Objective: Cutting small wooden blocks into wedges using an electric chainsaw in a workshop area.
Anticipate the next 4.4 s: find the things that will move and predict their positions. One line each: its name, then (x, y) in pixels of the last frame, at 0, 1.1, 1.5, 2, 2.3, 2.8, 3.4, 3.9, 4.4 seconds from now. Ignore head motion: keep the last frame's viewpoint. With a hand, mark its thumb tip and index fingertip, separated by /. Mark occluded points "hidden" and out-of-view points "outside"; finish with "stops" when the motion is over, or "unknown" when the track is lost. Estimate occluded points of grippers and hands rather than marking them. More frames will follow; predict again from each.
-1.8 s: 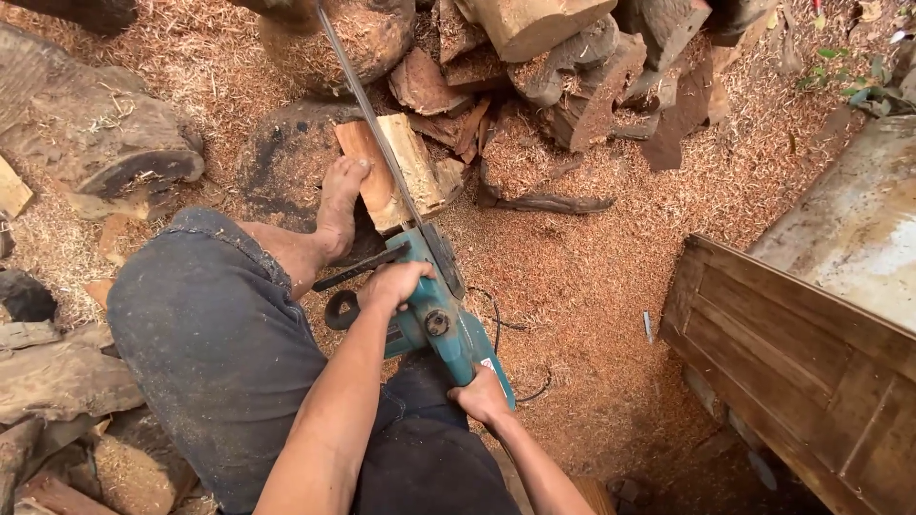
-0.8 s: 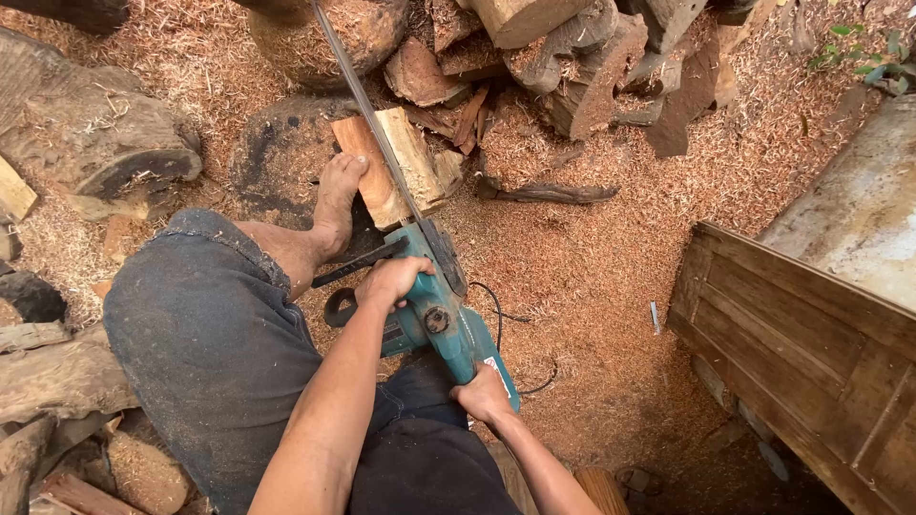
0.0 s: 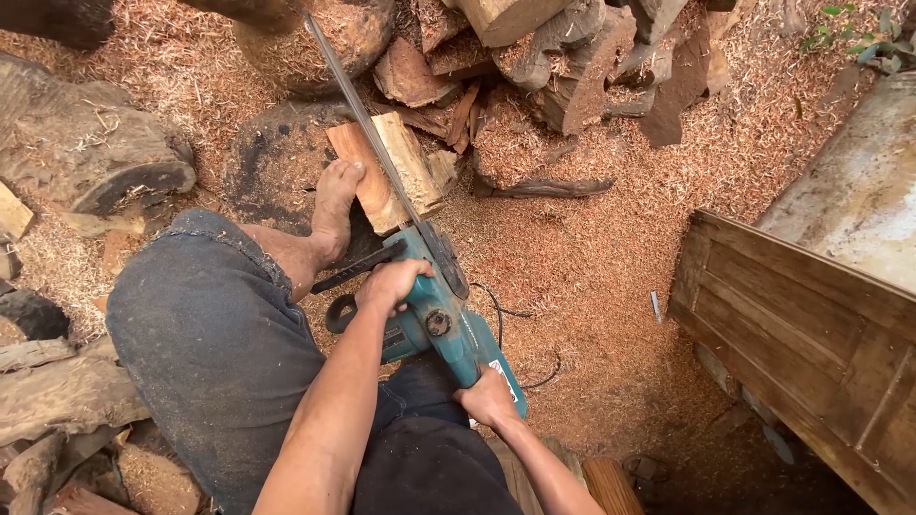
left hand: (435, 270)/(418, 286) (434, 268)/(418, 280) (433, 266)/(416, 274) (440, 270)/(426, 285) (442, 284)/(420, 296) (438, 290)/(418, 304) (453, 289)/(426, 304) stops
right hand: (457, 398)/(465, 372) (453, 399)/(473, 365) (449, 399)/(464, 371) (456, 397)/(470, 378) (459, 392)/(465, 380) (462, 387)/(464, 376) (466, 374)/(466, 365) (469, 362)/(465, 354) (470, 357)/(465, 344)

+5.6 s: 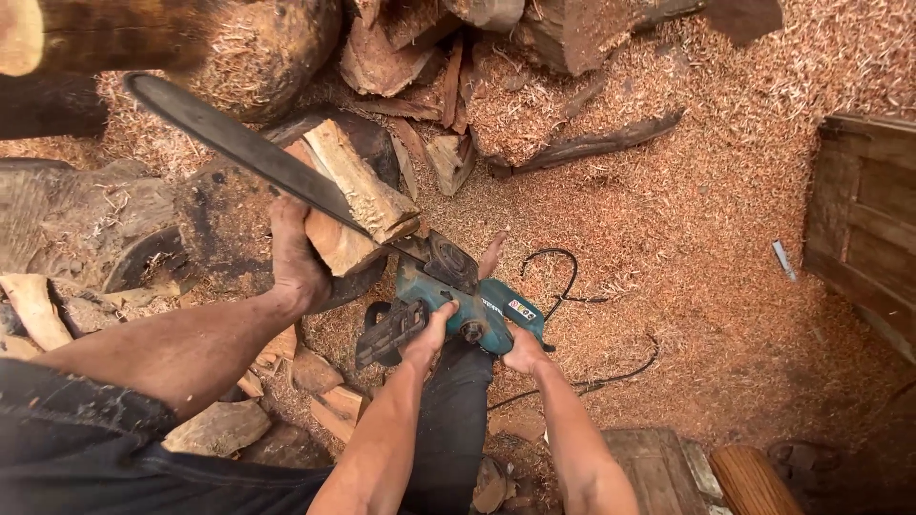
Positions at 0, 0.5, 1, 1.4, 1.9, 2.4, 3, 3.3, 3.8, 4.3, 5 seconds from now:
teal electric chainsaw: (447, 296) (445, 310) (445, 314) (441, 319) (441, 318) (441, 316) (429, 371) (382, 413) (347, 444) (262, 457) (289, 457)
orange wooden wedge block: (336, 217) (336, 217) (336, 217) (336, 217) (336, 217) (336, 217) (336, 217) (336, 217) (322, 242) (246, 376) (184, 418)
left hand: (466, 310)/(431, 321) (446, 313)/(432, 318) (441, 315)/(431, 326) (439, 319)/(428, 328) (439, 320)/(427, 329) (439, 320)/(421, 330) (433, 384)/(420, 394) (387, 436)/(400, 435) (326, 459)/(344, 477) (239, 460)/(264, 482) (268, 476)/(289, 476)
right hand: (502, 358)/(493, 342) (494, 400)/(499, 377) (492, 410)/(494, 386) (491, 415)/(495, 394) (489, 418)/(496, 396) (486, 417)/(496, 386) (545, 372)/(551, 353) (366, 293)/(405, 212) (303, 293)/(313, 231) (252, 415)/(248, 394) (216, 451)/(196, 450)

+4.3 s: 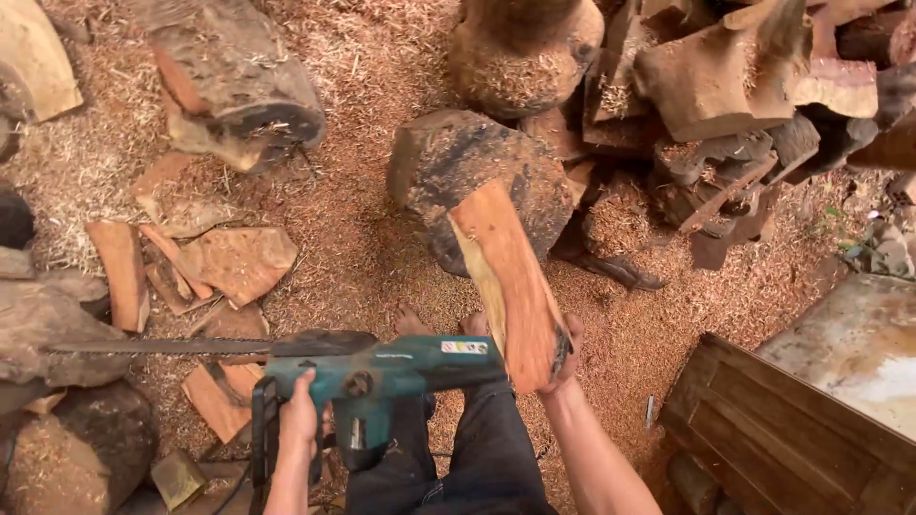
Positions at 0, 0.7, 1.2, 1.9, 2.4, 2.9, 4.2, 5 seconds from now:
teal electric chainsaw: (343, 379) (306, 401) (323, 395) (381, 396) (413, 384) (417, 375) (550, 344) (595, 315)
orange wooden wedge block: (510, 286) (479, 289) (510, 309) (560, 274) (544, 224) (536, 226) (546, 220) (546, 220)
left hand: (311, 372)/(333, 408) (264, 415)/(296, 423) (282, 402)/(312, 414) (345, 392)/(366, 423) (382, 376)/(400, 413) (391, 371)/(406, 406) (565, 358)/(533, 379) (647, 334)/(602, 331)
right hand: (572, 315)/(523, 300) (542, 328)/(477, 322) (569, 338)/(508, 339) (609, 283)/(598, 261) (577, 203)/(589, 176) (585, 227)/(579, 214) (609, 430)/(612, 399) (584, 398)/(594, 385)

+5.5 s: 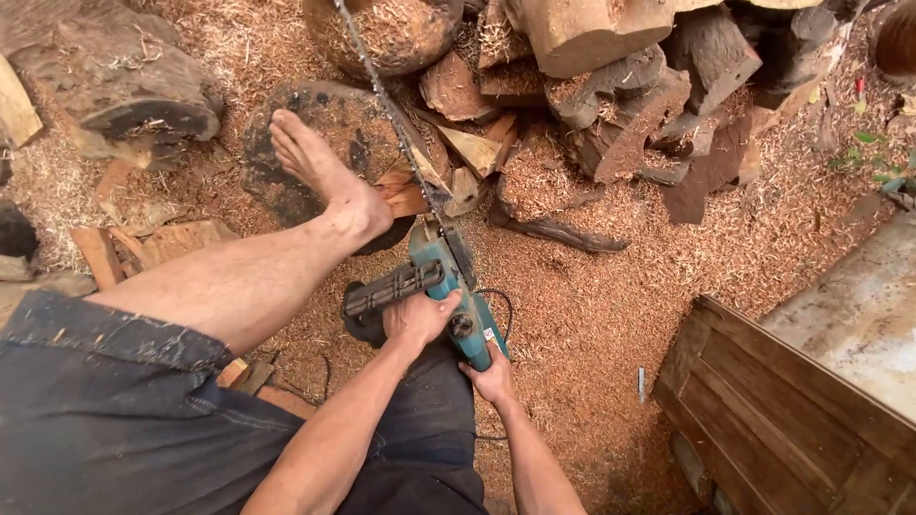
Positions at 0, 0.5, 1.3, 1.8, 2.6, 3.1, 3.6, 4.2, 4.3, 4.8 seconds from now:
left hand: (462, 297)/(432, 298) (463, 297)/(432, 305) (467, 277)/(433, 276) (458, 284)/(426, 288) (468, 278)/(437, 295) (468, 263)/(437, 289) (469, 262)/(438, 290) (471, 258)/(437, 283) (472, 256)/(437, 283) (473, 270)/(445, 293)
right hand: (456, 367)/(474, 352) (458, 362)/(472, 350) (458, 358)/(469, 347) (462, 363)/(471, 349) (470, 366)/(473, 354) (473, 372)/(475, 359) stops

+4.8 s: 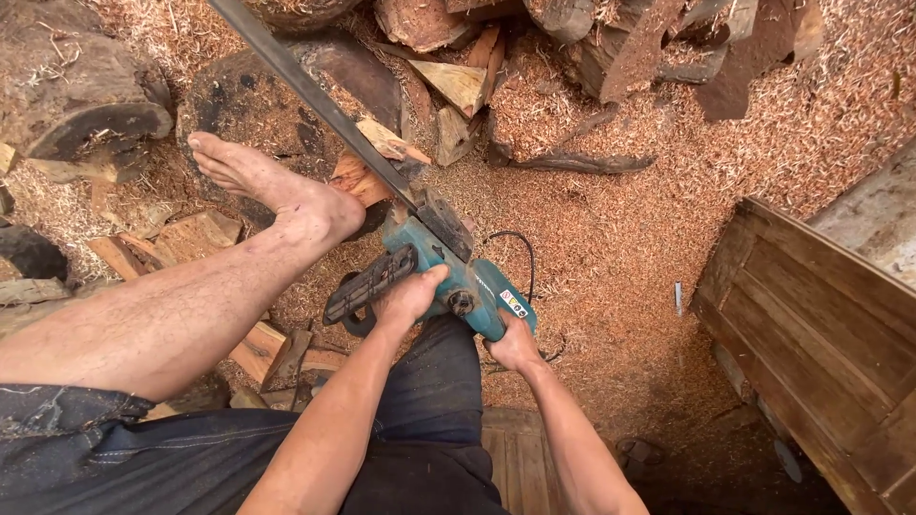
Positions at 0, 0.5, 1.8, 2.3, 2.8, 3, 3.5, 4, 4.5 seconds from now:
left hand: (454, 266)/(434, 284) (455, 272)/(433, 281) (455, 281)/(417, 281) (451, 279)/(413, 280) (444, 277)/(409, 275) (449, 273)/(408, 269) (448, 274)/(413, 268) (448, 271)/(415, 277) (445, 269)/(416, 282)
right hand: (487, 345)/(486, 329) (487, 336)/(484, 321) (471, 319)/(468, 306) (467, 313)/(463, 297) (469, 320)/(465, 305) (471, 330)/(465, 316) (473, 344)/(469, 328) (470, 358)/(467, 342) (464, 350)/(461, 333)

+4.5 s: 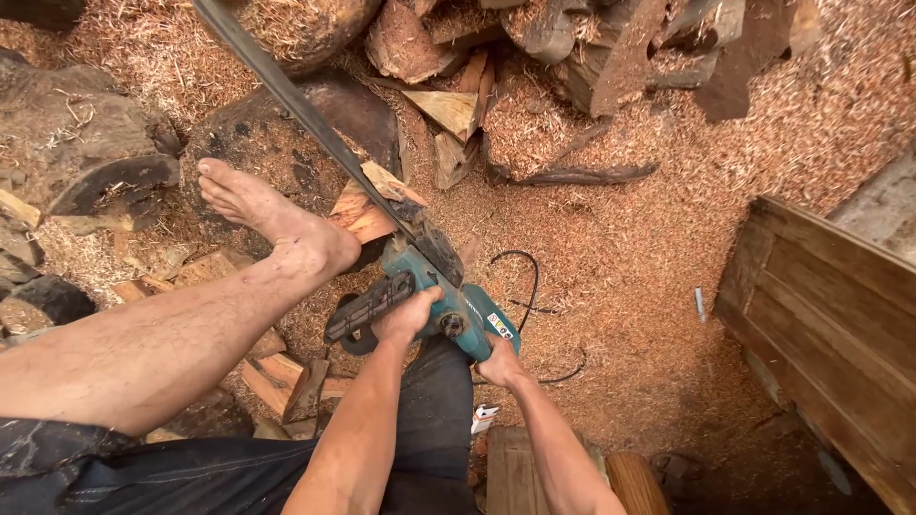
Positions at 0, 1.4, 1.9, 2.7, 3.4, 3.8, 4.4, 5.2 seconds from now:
teal electric chainsaw: (425, 283) (428, 280) (435, 283) (421, 360) (364, 399) (234, 290) (220, 262) (220, 262)
orange wooden wedge block: (369, 205) (369, 205) (369, 205) (369, 205) (360, 228) (303, 326) (225, 412) outside
left hand: (444, 293)/(417, 307) (457, 288)/(424, 293) (452, 296)/(425, 307) (432, 381)/(424, 394) (343, 417)/(336, 419) (218, 288)/(218, 298) (175, 365)/(220, 326) outside
right hand: (475, 373)/(470, 355) (484, 346)/(479, 331) (491, 362)/(487, 344) (538, 327)/(530, 313) (347, 264)/(395, 219) (289, 358)/(324, 366) (199, 455)/(257, 468) outside

